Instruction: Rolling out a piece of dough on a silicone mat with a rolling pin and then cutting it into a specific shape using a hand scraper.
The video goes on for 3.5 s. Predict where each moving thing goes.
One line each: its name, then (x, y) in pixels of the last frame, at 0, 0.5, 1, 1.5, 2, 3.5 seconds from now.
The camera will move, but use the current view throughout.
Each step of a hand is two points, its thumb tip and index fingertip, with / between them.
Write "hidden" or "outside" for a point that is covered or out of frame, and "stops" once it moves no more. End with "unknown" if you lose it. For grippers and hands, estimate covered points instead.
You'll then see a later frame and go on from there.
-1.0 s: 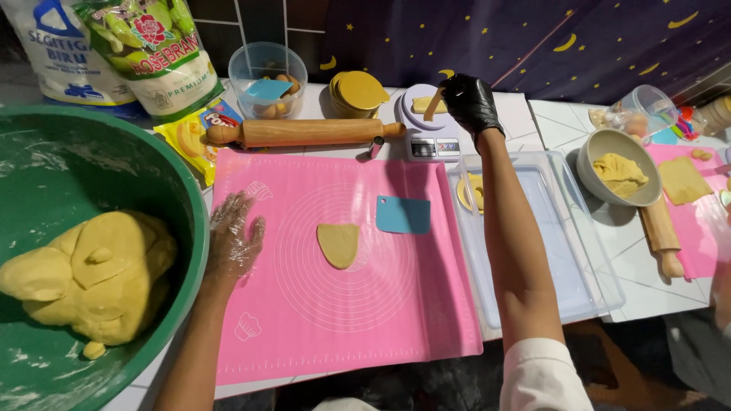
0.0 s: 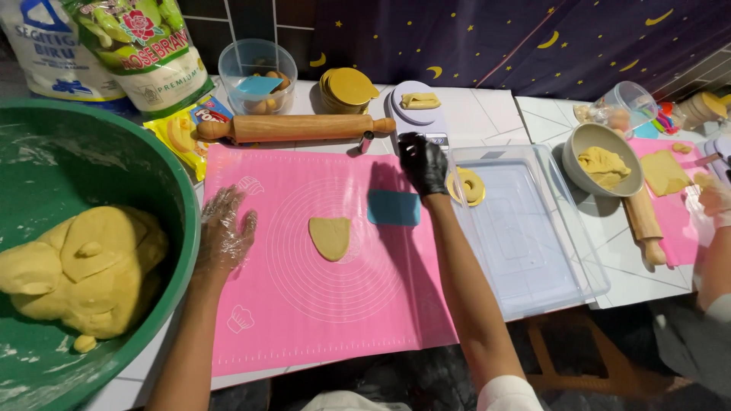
flat shield-shaped dough piece: (330, 236) (330, 236) (330, 236) (330, 236) (328, 236) (343, 211)
left hand: (253, 211)/(244, 194) (252, 213)/(244, 195) (252, 213)/(244, 194) (253, 213)/(245, 194) (253, 213)/(244, 194) (325, 235)/(321, 211)
right hand: (403, 140)/(401, 139) (378, 196)/(379, 188) (375, 195)/(377, 190) (391, 182)/(389, 175) (327, 227)/(313, 213) (355, 198)/(348, 183)

